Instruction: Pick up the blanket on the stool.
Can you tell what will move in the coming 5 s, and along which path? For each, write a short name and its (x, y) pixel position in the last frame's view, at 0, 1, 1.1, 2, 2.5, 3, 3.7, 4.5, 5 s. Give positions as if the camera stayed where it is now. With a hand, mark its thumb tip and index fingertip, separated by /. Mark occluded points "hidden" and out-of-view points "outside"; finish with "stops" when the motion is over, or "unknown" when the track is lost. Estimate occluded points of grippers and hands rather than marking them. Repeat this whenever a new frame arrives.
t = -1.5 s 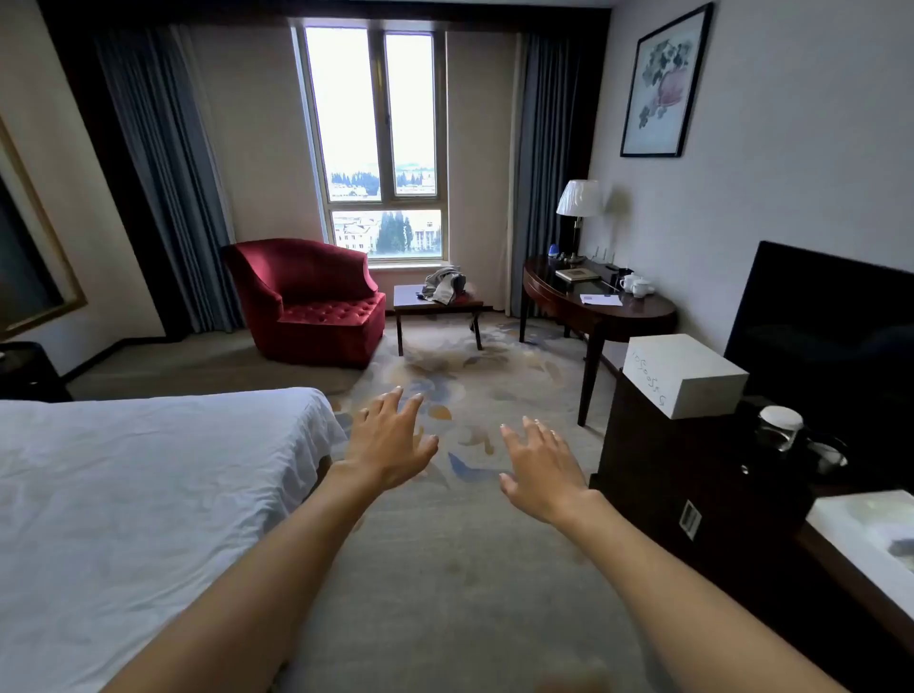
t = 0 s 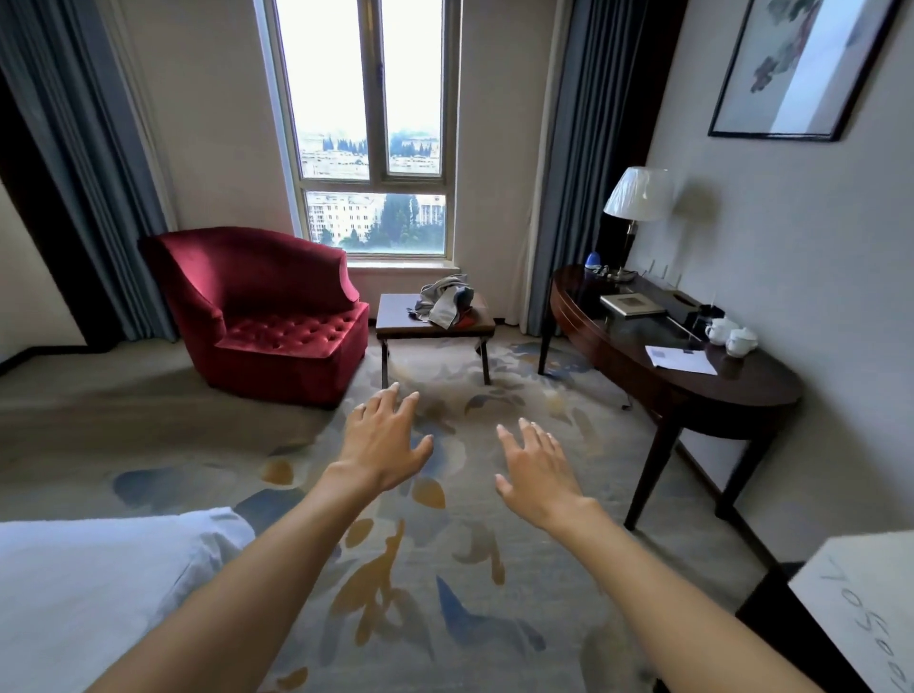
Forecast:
left hand: (431, 436)/(413, 389) (439, 284)/(428, 267) (437, 274)/(428, 259) (457, 241)/(451, 231) (455, 236)/(450, 227) (457, 232)/(451, 224) (455, 256)/(448, 250) (447, 295)/(444, 282) (452, 296)/(447, 290)
right hand: (493, 471)/(502, 419) (470, 307)/(471, 286) (467, 297)/(468, 277) (473, 253)/(474, 240) (469, 248)/(469, 238) (468, 244)/(468, 234) (462, 264)/(458, 255) (455, 293)/(451, 286) (458, 298)/(454, 293)

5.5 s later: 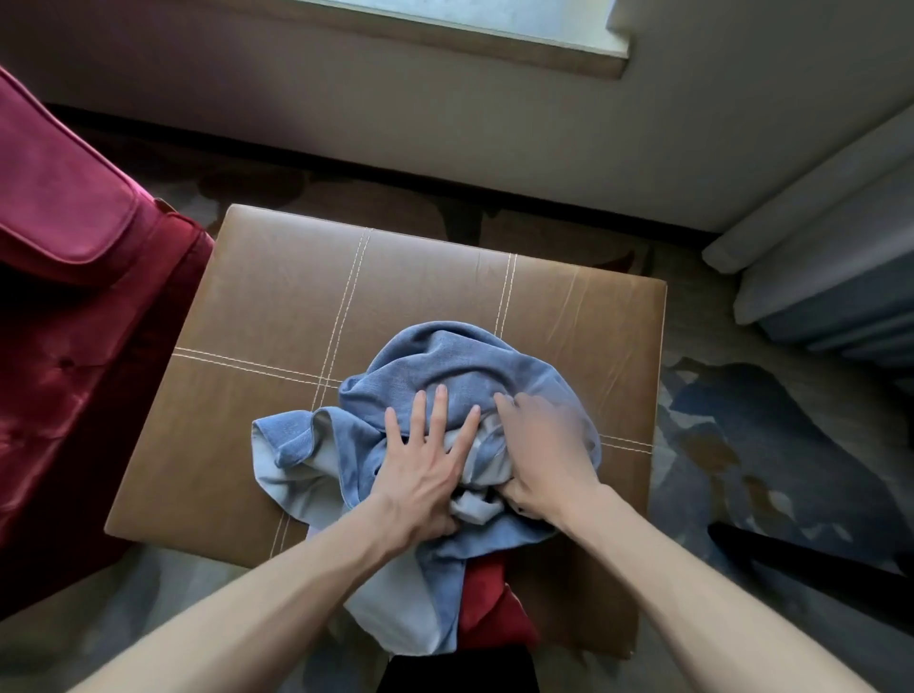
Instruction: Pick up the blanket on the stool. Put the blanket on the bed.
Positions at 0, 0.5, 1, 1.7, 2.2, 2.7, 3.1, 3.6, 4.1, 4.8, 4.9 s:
blue-grey and red blanket: (454, 486) (449, 486) (454, 481) (374, 415) outside outside hidden hidden hidden hidden hidden
left hand: (465, 518)/(471, 402) (480, 494)/(465, 399) (441, 487)/(458, 404) (295, 452)/(319, 351) outside unknown
right hand: (487, 477)/(499, 393) (514, 491)/(504, 411) (528, 463)/(514, 420) (420, 426)/(416, 366) outside unknown

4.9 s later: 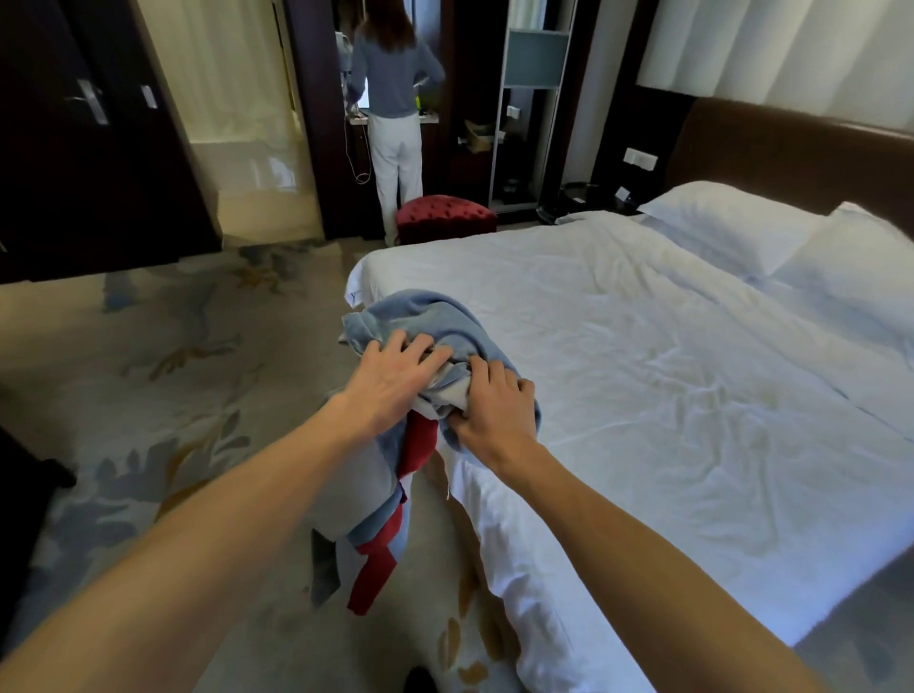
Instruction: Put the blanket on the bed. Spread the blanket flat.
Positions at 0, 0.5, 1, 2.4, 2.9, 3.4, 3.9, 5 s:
blue-grey and red blanket: (421, 426) (407, 324) (464, 278) (547, 390) (532, 425) (510, 417) (510, 417) (495, 386)
left hand: (414, 392)/(441, 350) (392, 243)/(412, 224) (446, 203)/(468, 186) (573, 313)/(591, 306) (562, 356)/(590, 350) (553, 339)/(569, 328) (504, 321)/(517, 312) (478, 313)/(480, 315)
right hand: (447, 410)/(473, 363) (417, 268)/(438, 242) (459, 221)/(485, 204) (570, 322)/(594, 320) (571, 366)/(592, 361) (562, 355)/(582, 343) (531, 326)/(540, 315) (510, 323)/(510, 319)

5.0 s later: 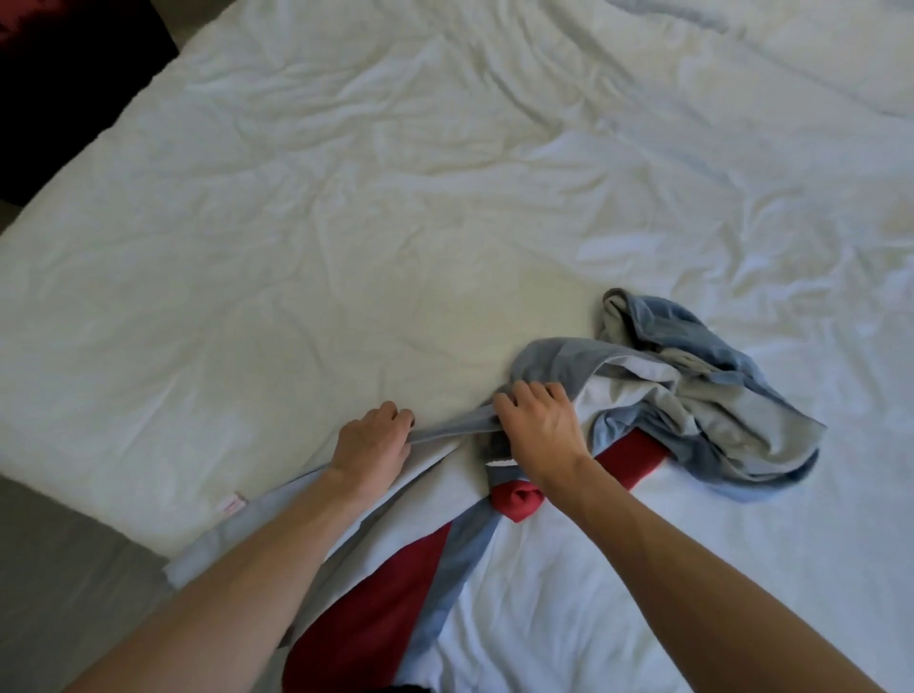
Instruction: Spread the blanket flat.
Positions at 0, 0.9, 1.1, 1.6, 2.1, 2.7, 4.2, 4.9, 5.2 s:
blue-grey and red blanket: (493, 464) (575, 512) (577, 540) (582, 547) (603, 565) (581, 550) (529, 498) (508, 488) (526, 480)
left hand: (404, 432)/(405, 424) (466, 687)/(466, 665) outside outside/(461, 669) (351, 594)/(352, 572) (352, 565)/(349, 548) (323, 533)/(319, 532) (257, 469)/(247, 462) (261, 452)/(265, 457)
right hand: (522, 436)/(512, 423) outside outside outside/(561, 669) (440, 585)/(428, 554) (397, 559)/(403, 549) (335, 462)/(342, 441) (334, 410)/(317, 413) (380, 419)/(360, 418)

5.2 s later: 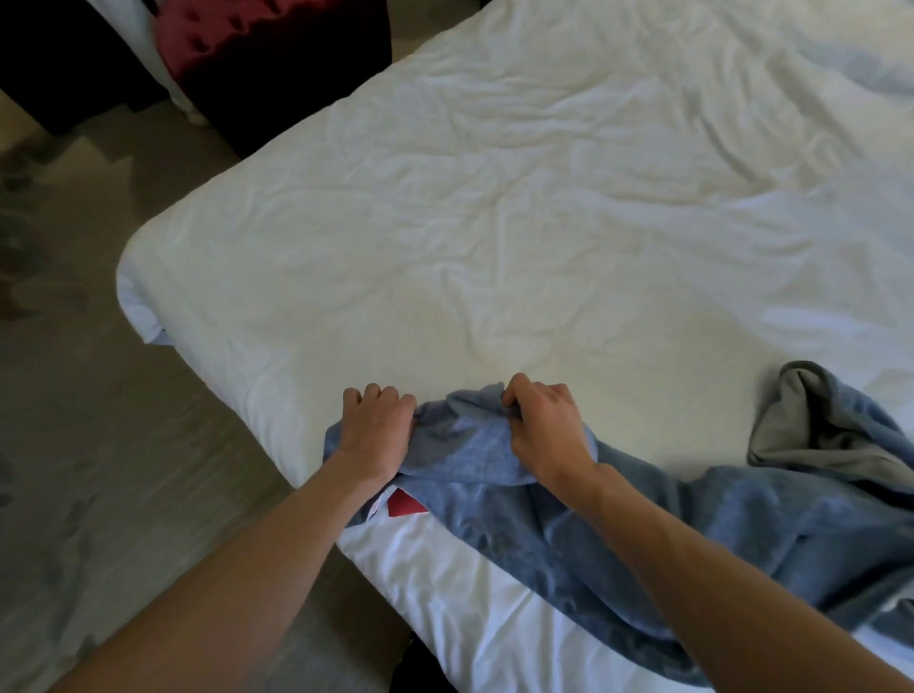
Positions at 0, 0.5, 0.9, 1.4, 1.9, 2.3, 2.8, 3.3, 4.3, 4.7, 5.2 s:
blue-grey and red blanket: (685, 529) (619, 506) (569, 466) (497, 454) (457, 394) (447, 383) (431, 370) (423, 363) (387, 299) (375, 248) (343, 196)
left hand: (406, 406)/(404, 413) (354, 317)/(355, 327) (380, 330)/(365, 329) (391, 316)/(375, 303) (378, 246)/(385, 236) (390, 279)/(392, 262) (370, 269)/(385, 243) (369, 256)/(362, 228) (327, 201)/(311, 204) (322, 158)/(306, 157) (297, 105)/(287, 106)
right hand: (532, 413)/(514, 405) (508, 355)/(492, 342) (466, 339)/(479, 352) (433, 316)/(445, 317) (463, 251)/(460, 251) (428, 235)/(453, 226) (424, 214)/(435, 186) (446, 223)/(448, 236) (400, 169)/(410, 191) (397, 132)/(404, 152) (361, 83)/(370, 103)

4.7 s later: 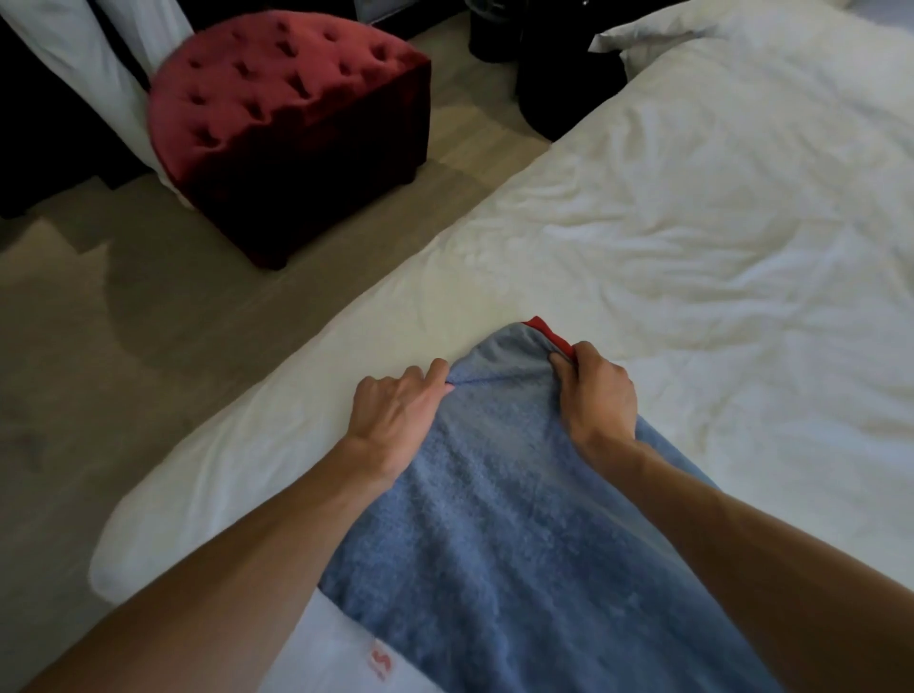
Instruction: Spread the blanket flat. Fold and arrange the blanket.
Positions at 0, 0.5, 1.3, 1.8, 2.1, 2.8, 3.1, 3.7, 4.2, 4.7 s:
blue-grey and red blanket: (543, 550) (471, 438) (566, 530) (566, 530) (566, 530) (566, 530) (566, 530) outside outside outside
left hand: (444, 389)/(420, 393) (391, 291)/(372, 287) (437, 359)/(433, 309) (563, 449)/(569, 384) (753, 634)/(757, 560) outside outside outside outside outside
right hand: (560, 348)/(568, 375) (490, 260)/(499, 284) (476, 329)/(501, 295) (617, 447)/(636, 411) (844, 683)/(850, 638) outside outside outside outside outside

